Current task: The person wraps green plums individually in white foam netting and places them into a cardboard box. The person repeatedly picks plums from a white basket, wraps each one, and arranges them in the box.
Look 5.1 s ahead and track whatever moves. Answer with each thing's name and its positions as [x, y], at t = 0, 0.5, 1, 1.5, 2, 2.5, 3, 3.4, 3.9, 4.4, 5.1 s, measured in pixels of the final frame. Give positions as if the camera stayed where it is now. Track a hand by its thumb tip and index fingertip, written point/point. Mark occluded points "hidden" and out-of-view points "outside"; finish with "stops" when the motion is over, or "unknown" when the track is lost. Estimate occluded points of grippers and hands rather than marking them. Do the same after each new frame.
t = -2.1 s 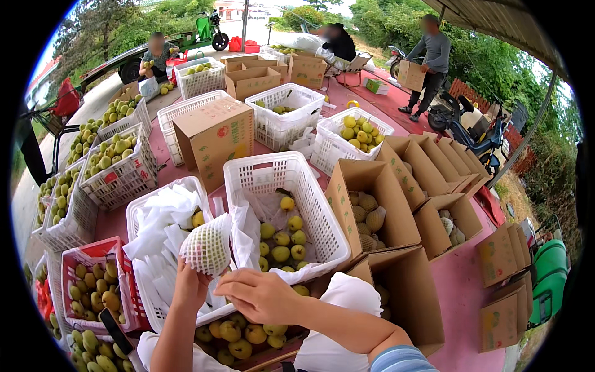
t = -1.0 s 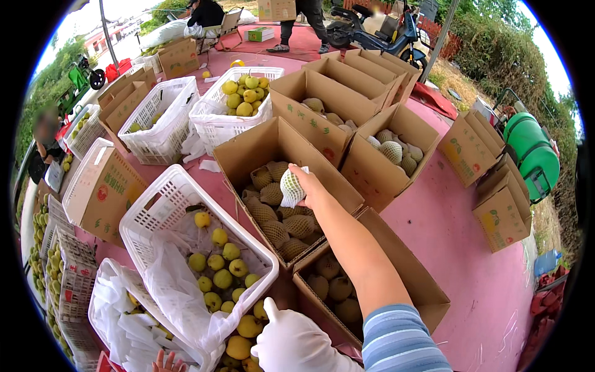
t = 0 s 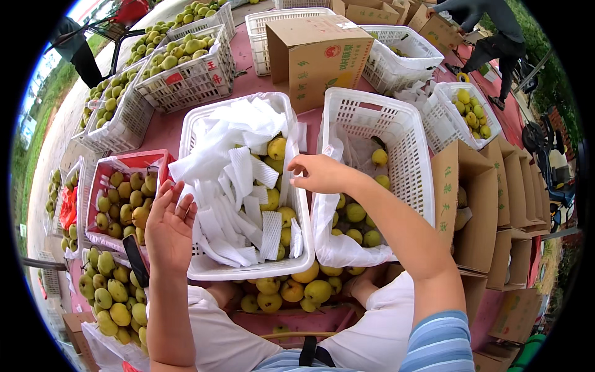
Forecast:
green plum: [338, 200] [338, 200] [338, 200] [338, 200] [338, 200] [338, 200] [338, 200] [338, 200] [338, 200] [338, 200] [375, 155]
white foam net sleeve: [263, 173] [270, 167] [302, 234] [322, 234] [299, 251] [308, 278] [317, 232] [302, 225] [275, 224] [235, 227] [251, 224]
left hand: [169, 192]/[175, 178] [186, 201]/[183, 182] [252, 220]/[281, 209] [295, 247]/[308, 220] [300, 260]/[305, 239] [315, 287]/[300, 277] [301, 275]/[320, 242] [242, 231]/[295, 225] [241, 242]/[268, 217] [232, 221]/[251, 212] [252, 230]/[254, 221]
right hand: [297, 176]/[298, 161] [292, 179]/[299, 161] [322, 246]/[345, 217] [307, 257]/[321, 239] [303, 250]/[314, 233] [306, 262]/[309, 251] [310, 243]/[320, 229] [294, 276]/[300, 265] [260, 290]/[262, 271] [394, 176]/[395, 175] [363, 176]/[377, 153]

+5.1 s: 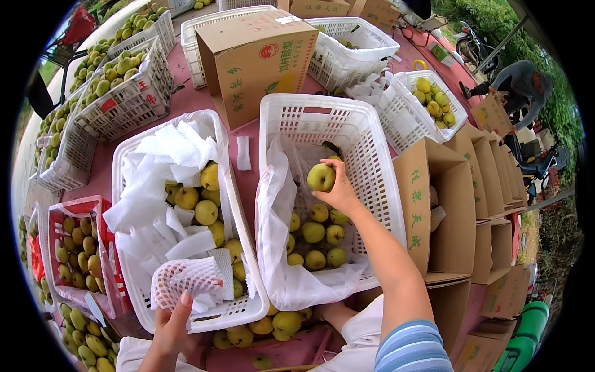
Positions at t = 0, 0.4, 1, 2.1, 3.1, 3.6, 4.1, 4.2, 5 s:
green plum: [322, 178] [294, 303] [269, 364] outside [472, 234] [431, 195] hidden hidden hidden
white foam net sleeve: [189, 282] [168, 310] [259, 370] outside [477, 235] [436, 195] hidden hidden hidden
left hand: [186, 295]/[191, 278] [239, 328]/[228, 319] [225, 355]/[268, 328] [240, 357]/[244, 306] [213, 289]/[239, 282] [198, 274]/[221, 269] [123, 252]/[133, 236] [108, 252]/[116, 236] [85, 282]/[86, 264]
right hand: [315, 194]/[327, 165] [315, 323]/[297, 233] [285, 306]/[257, 305] [289, 343]/[282, 334] [452, 238]/[465, 219] [424, 188]/[440, 177] [301, 195]/[294, 190] [244, 230]/[237, 226] [198, 271]/[188, 265]

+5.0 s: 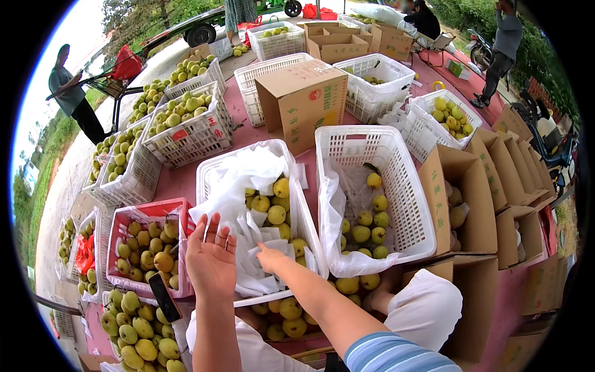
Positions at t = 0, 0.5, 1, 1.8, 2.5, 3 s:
white foam net sleeve: [271, 247] [318, 252] [316, 271] [321, 298] [338, 232] [314, 238]
left hand: [197, 228]/[200, 218] [313, 255]/[310, 245] [308, 284]/[307, 258] [343, 301]/[331, 283] [326, 283]/[326, 249] [277, 240]/[301, 229]
right hand: [266, 265]/[257, 261] [319, 256]/[332, 261] [321, 285]/[330, 274] [333, 298]/[323, 293] [333, 259]/[336, 244] [313, 286]/[315, 276]

